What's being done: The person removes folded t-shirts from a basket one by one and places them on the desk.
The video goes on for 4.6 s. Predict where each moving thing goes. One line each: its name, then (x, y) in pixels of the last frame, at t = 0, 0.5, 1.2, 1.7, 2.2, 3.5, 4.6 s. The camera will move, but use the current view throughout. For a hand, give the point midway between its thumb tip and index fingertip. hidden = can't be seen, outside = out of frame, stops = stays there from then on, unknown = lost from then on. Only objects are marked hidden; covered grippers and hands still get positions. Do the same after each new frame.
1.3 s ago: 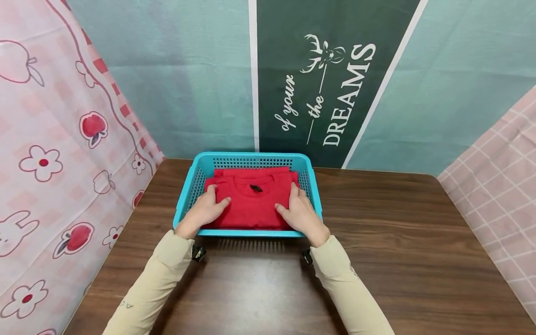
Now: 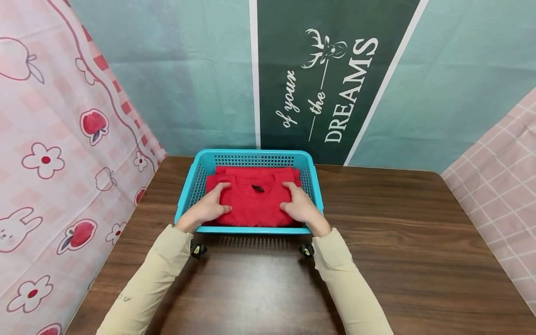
folded red t-shirt with black neck label: (255, 202) (255, 203) (256, 204) (256, 204) (256, 203) (258, 192) (263, 187)
left hand: (235, 196) (239, 203) (244, 207) (246, 210) (245, 206) (247, 195) (251, 184)
right hand: (287, 194) (283, 201) (279, 203) (280, 201) (280, 200) (285, 185) (294, 179)

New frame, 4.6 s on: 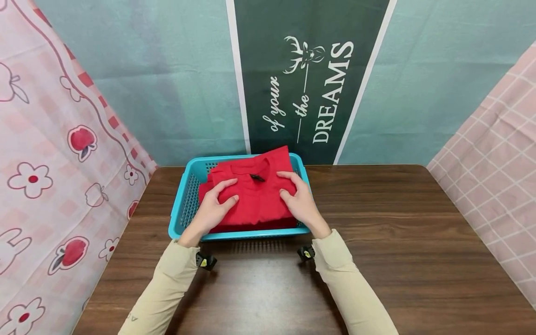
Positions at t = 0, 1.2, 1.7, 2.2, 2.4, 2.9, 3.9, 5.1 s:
folded red t-shirt with black neck label: (253, 190) (289, 195) (303, 199) (313, 202) (318, 203) (330, 200) (350, 203) (359, 219)
left hand: (242, 188) (272, 192) (286, 195) (297, 198) (302, 199) (315, 198) (338, 203) (348, 222)
right hand: (283, 181) (324, 183) (336, 188) (342, 194) (346, 195) (363, 191) (385, 192) (392, 206)

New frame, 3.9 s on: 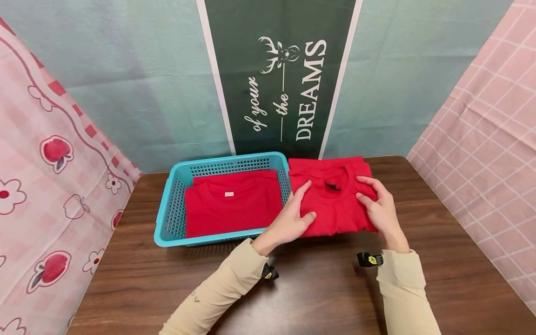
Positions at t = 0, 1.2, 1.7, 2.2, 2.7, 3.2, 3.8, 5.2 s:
folded red t-shirt with black neck label: (332, 197) (342, 212) (336, 211) (334, 207) stops
left hand: (320, 198) (332, 216) (326, 222) (322, 221) (326, 225) (330, 235) (329, 238) (330, 247)
right hand: (365, 184) (374, 197) (367, 197) (365, 192) (365, 190) (365, 202) (364, 207) (341, 186)

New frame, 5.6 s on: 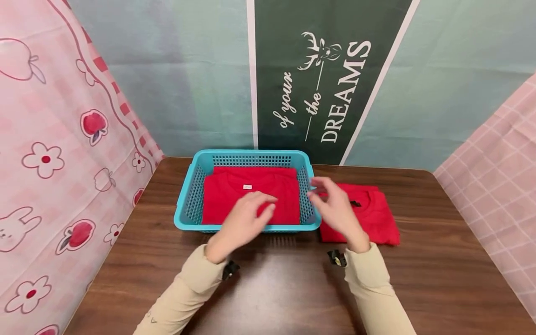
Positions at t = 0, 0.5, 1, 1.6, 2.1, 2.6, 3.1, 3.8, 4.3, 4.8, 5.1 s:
left hand: (282, 206) (226, 199) (221, 200) (227, 193) (226, 193) (223, 187) (221, 187) (220, 186) (219, 188) (215, 186) (220, 191)
right hand: (315, 188) (284, 201) (284, 200) (282, 203) (279, 209) (276, 213) (283, 214) (290, 197) (286, 203) (288, 191) (287, 187)

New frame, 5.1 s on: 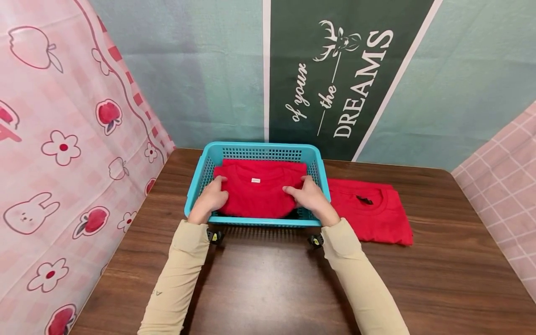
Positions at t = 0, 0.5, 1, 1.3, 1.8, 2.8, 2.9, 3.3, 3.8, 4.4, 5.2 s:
left hand: (230, 185) (235, 185) (237, 184) (239, 186) (240, 185) (241, 181) (242, 181) (245, 181) (247, 180) (239, 169) (234, 165)
right hand: (298, 183) (295, 192) (293, 188) (294, 189) (293, 187) (296, 177) (296, 175) (298, 173) (300, 171) (306, 167) (308, 165)

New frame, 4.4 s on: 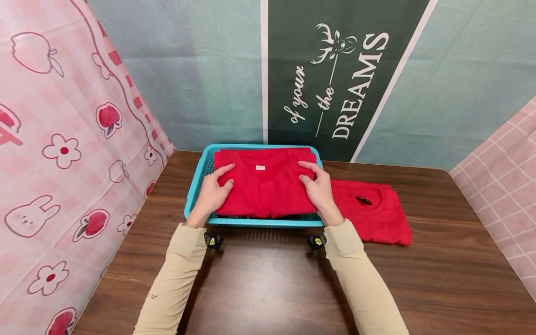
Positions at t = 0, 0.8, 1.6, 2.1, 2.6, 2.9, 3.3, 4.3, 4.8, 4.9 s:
folded red t-shirt with white neck label: (264, 183) (263, 183) (263, 201) (265, 214) (265, 224) (266, 229) (267, 236) (270, 256) (273, 267) (272, 269)
left hand: (238, 171) (234, 166) (228, 182) (230, 195) (231, 205) (230, 208) (231, 217) (228, 240) (225, 250) (225, 252)
right hand: (305, 168) (306, 166) (314, 181) (315, 196) (312, 204) (315, 207) (316, 217) (323, 238) (327, 252) (328, 255)

